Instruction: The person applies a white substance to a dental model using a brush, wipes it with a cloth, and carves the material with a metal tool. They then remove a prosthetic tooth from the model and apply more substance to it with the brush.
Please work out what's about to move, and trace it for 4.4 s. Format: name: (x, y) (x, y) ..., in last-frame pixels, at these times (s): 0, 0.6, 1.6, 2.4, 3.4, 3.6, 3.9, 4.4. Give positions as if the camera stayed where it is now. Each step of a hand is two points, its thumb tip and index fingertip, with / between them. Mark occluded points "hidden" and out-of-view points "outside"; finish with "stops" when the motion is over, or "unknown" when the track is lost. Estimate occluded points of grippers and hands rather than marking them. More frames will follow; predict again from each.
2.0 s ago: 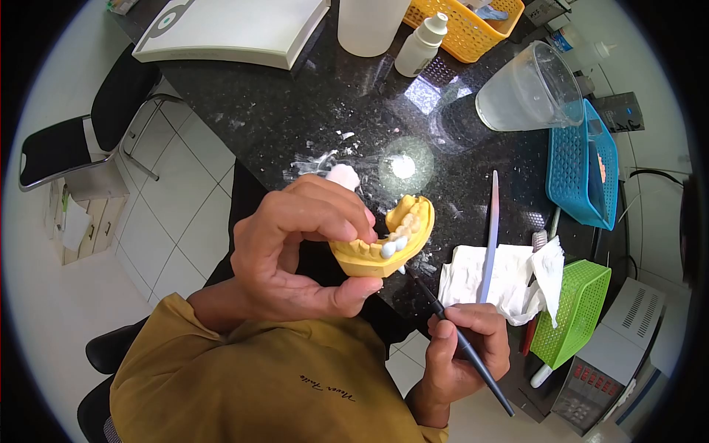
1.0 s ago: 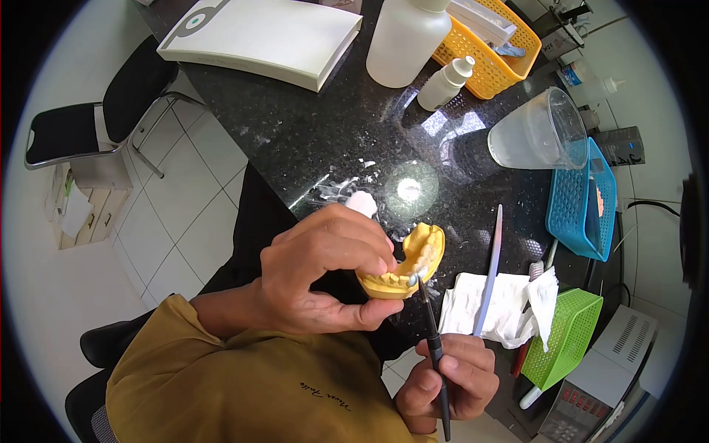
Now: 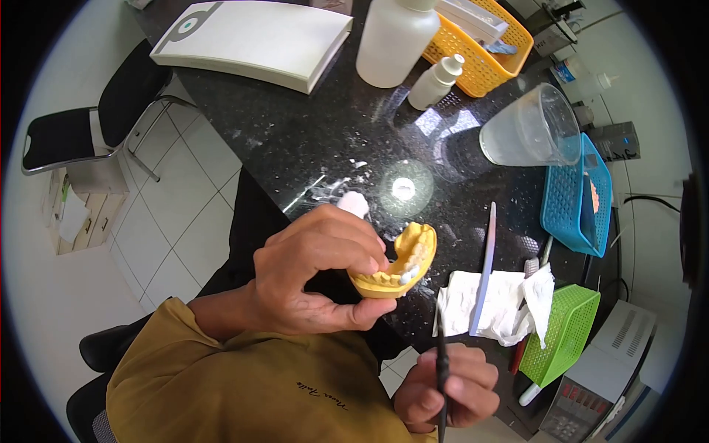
yellow dental model: (399, 268) (460, 328) (437, 371) (457, 366) (452, 321) (457, 313) (473, 335) (499, 334)
black brush: (442, 365) (555, 340) (516, 424) (562, 414) (542, 290) (534, 272) (524, 264) (524, 264)
white tissue: (538, 297) (548, 307) (488, 362) (546, 336) (557, 282) stops
left hand: (391, 302)/(373, 256) (439, 351)/(445, 314) (439, 391)/(453, 350) (436, 386)/(445, 354) (414, 355)/(417, 283) (420, 350)/(422, 257) (435, 368)/(441, 279) (477, 362)/(496, 291)
right hand: (414, 383)/(454, 378) (533, 315)/(557, 301) (464, 380)/(486, 367) (579, 357)/(591, 334) (519, 297)/(525, 292) (512, 287)/(519, 280) (520, 289)/(535, 275) (507, 350)/(529, 305)

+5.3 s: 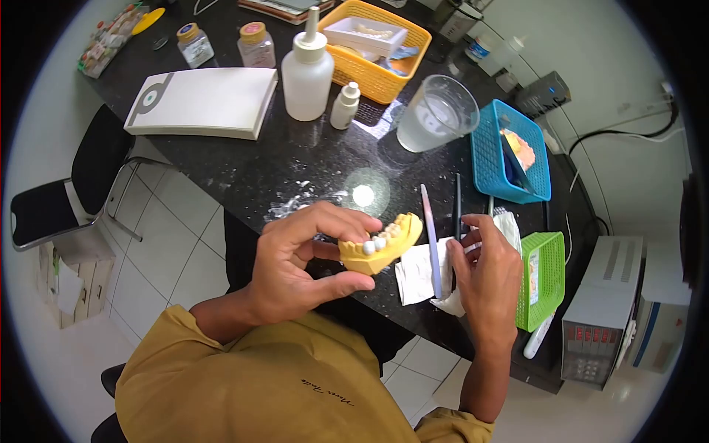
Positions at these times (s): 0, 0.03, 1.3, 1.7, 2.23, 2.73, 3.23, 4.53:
yellow dental model: (380, 247) (378, 246) (347, 242) (351, 246) (354, 247) (358, 251) (357, 250) hidden
black brush: (458, 221) (457, 222) (413, 314) (418, 314) (417, 315) (395, 319) (381, 311) (384, 311)
left hand: (369, 280)/(361, 241) (367, 279)/(360, 240) (342, 284)/(323, 241) (348, 290)/(328, 247) (349, 287)/(332, 246) (354, 290)/(333, 254) (353, 287)/(333, 257) unknown
right hand: (459, 243)/(469, 223) (458, 242)/(468, 219) (393, 303)/(409, 300) (397, 303)/(413, 302) (396, 303)/(409, 299) (384, 336)/(411, 322) (376, 331)/(398, 314) (372, 329)/(397, 315)

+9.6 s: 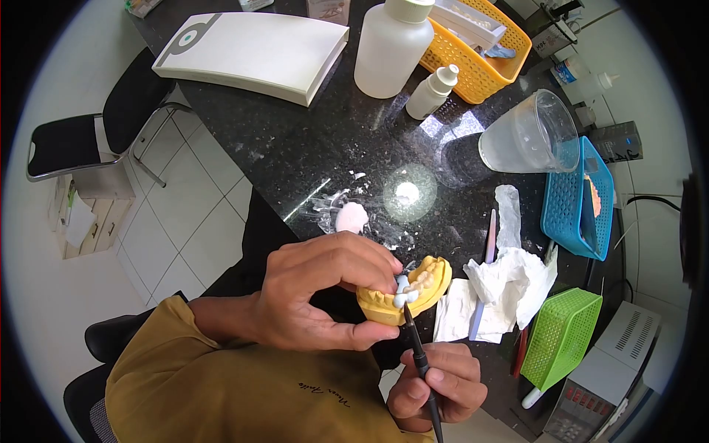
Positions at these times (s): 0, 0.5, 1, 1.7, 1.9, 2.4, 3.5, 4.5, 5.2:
yellow dental model: (405, 292) (405, 293) (404, 294) (441, 311) (451, 321) (455, 341) (446, 346) (452, 324) (475, 352)
black brush: (422, 365) (419, 370) (422, 365) (558, 357) (495, 334) (489, 330) hidden hidden (502, 374)
white tissue: (515, 279) (515, 279) (515, 279) (515, 279) (515, 279) (515, 279) (489, 297) (526, 287) (526, 287)
metal carving tool: (549, 249) (549, 249) (549, 249) (549, 249) (549, 249) (549, 249) (549, 249) (554, 267) (522, 431)
right hand: (404, 379)/(434, 368) (399, 377)/(428, 375) (404, 376)/(432, 371) (534, 355)/(563, 336) (495, 353)/(513, 336) (520, 317)/(547, 308) (462, 355)/(490, 344) (553, 307)/(566, 285) outside/(556, 418)

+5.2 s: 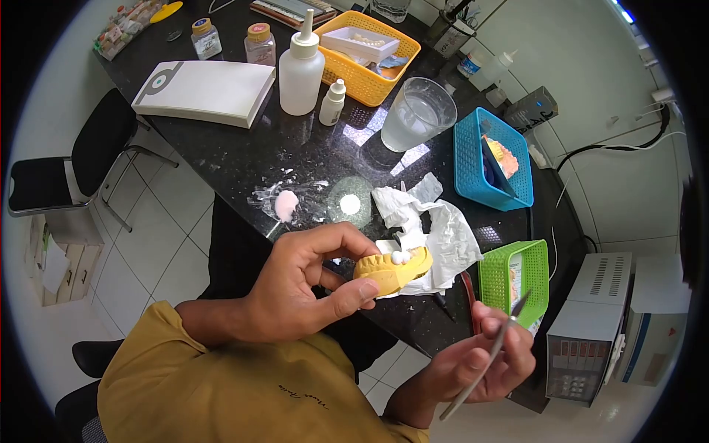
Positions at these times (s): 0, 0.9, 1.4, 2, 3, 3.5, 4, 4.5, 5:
yellow dental model: (393, 271) (404, 284) (401, 284) (399, 280) (417, 295) (410, 262) (403, 269) (408, 288) (406, 290)
metal carving tool: (487, 357) (426, 347) (420, 341) (418, 336) (481, 308) (438, 332) (476, 348) (455, 352) (430, 357)
left hand: (371, 283)/(377, 258) (392, 321)/(390, 282) (391, 322)/(389, 282) (391, 320)/(386, 278) (391, 293)/(405, 281) (423, 306)/(405, 215) (412, 293)/(417, 229) (387, 309)/(435, 248) (374, 314)/(432, 246)
right hand: (483, 364)/(510, 325) (401, 337)/(433, 332) (395, 331)/(424, 328) (392, 326)/(423, 324) (450, 315)/(474, 301) (387, 298)/(429, 316) (489, 395)/(506, 309) (428, 326)/(455, 313) (402, 330)/(428, 332)

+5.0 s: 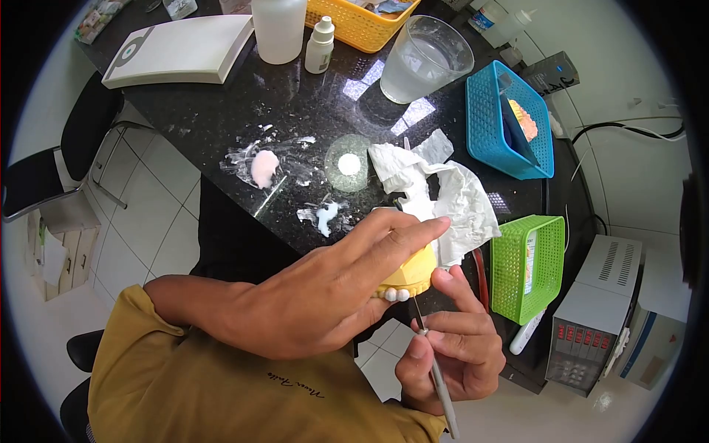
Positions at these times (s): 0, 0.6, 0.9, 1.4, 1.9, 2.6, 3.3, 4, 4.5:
yellow dental model: (408, 274) (408, 276) (409, 275) (408, 275) (413, 272) (418, 273) (421, 272) (424, 267) (420, 266)
left hand: (368, 301)/(443, 221) (369, 298)/(442, 218) (371, 300)/(440, 217) (375, 302)/(436, 220) (400, 300)/(441, 219) (392, 300)/(448, 217) (384, 294)/(452, 213) (412, 296)/(453, 212) (425, 302)/(453, 227)
right hand: (401, 324)/(432, 329) (398, 324)/(428, 330) (397, 326)/(429, 331) (394, 326)/(425, 332) (401, 325)/(435, 331) (409, 326)/(442, 333) (410, 328)/(439, 334) (412, 320)/(446, 327) (414, 320)/(448, 326)

